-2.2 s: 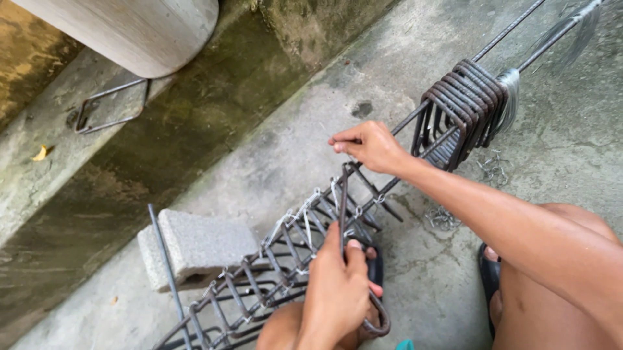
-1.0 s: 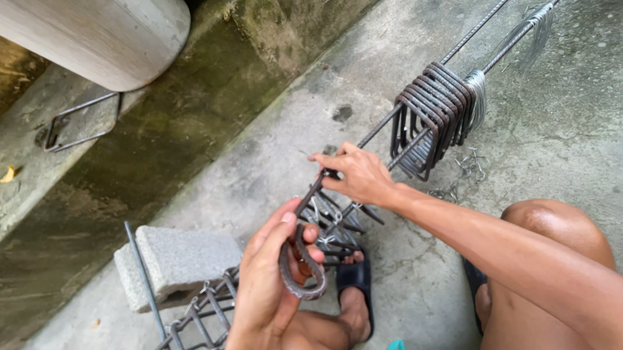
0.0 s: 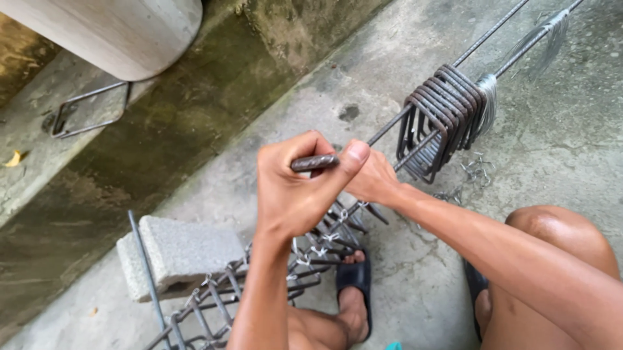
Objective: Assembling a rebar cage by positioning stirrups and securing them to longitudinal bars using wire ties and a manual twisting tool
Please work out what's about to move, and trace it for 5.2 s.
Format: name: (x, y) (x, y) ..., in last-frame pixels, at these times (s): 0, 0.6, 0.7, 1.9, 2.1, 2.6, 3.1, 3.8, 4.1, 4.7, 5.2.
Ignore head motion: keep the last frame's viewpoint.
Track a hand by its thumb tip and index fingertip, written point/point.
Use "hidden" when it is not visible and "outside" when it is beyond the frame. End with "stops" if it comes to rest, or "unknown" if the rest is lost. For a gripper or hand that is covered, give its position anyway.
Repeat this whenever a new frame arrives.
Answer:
bent rebar twisting tool: (313, 163) (279, 155) (274, 150) (233, 192) (249, 178) (270, 160) (262, 151) (254, 157) (294, 148) (278, 140) (253, 139)
left hand: (360, 147)/(324, 179) (311, 127)/(293, 162) (305, 117)/(289, 155) (160, 167)/(174, 139) (201, 165)/(233, 112) (241, 151)/(260, 110) (225, 138)/(232, 103) (208, 145)/(212, 124) (313, 155)/(294, 112) (254, 128)/(248, 117) (202, 128)/(200, 127)
right hand: (329, 169)/(342, 162) (323, 173)/(312, 158) (323, 173)/(311, 157) (325, 178)/(314, 158) (323, 178)/(313, 155) (326, 182)/(319, 167) (333, 176)/(313, 161) (337, 180)/(317, 162) (335, 178)/(328, 170) (339, 177)/(317, 172) (340, 173)/(314, 166)

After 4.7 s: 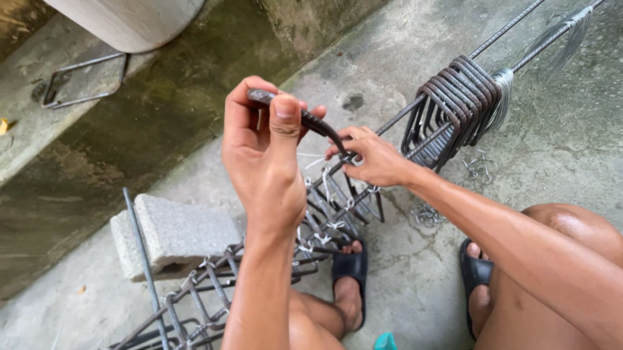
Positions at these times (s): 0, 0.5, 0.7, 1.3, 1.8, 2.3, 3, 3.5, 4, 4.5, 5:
bent rebar twisting tool: (306, 117) (275, 115) (266, 115) (274, 109) (272, 108) (265, 110) (249, 108) (245, 113) (244, 115) (241, 119) (239, 122)
thin wire tie: (321, 159) (320, 158) (319, 158) (320, 164) (329, 178) (331, 172) (335, 166) (335, 165) (337, 164) stops
left hand: (284, 100)/(275, 90) (224, 99)/(220, 98) (211, 100)/(216, 107) (234, 95)/(231, 105) (234, 96)/(230, 108) (232, 99)/(227, 113) (189, 94)/(197, 108) (181, 101)/(193, 115) (177, 103)/(190, 117) (171, 102)/(185, 128) (171, 110)/(183, 133)
right hand: (348, 167)/(326, 160) (350, 163)/(323, 154) (350, 165)/(323, 157) (325, 156)/(322, 165) (321, 168)/(331, 164) (325, 174)/(341, 145) (337, 177)/(347, 153) stops

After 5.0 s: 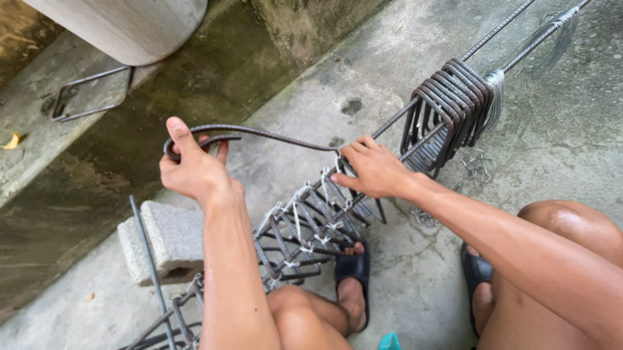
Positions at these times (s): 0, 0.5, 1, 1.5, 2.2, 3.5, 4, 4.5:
bent rebar twisting tool: (238, 130) (244, 134) (270, 123) (283, 46) (334, 105) (289, 97) (282, 121) (337, 119)
stack of rectangular steel stirrups: (447, 114) (447, 114) (447, 114) (447, 114) (449, 120) hidden hidden (456, 71)
left hand: (173, 121)/(185, 143) (162, 132)/(184, 143) (187, 119)/(199, 122) (323, 117)/(327, 109) (335, 133)/(335, 129) (291, 100)/(296, 105) (282, 147)/(283, 139) (326, 145)/(319, 154)
right hand: (336, 179)/(346, 160) (337, 176)/(341, 151) (330, 157)/(348, 158) (373, 165)/(372, 160) (441, 98)/(445, 93) unknown

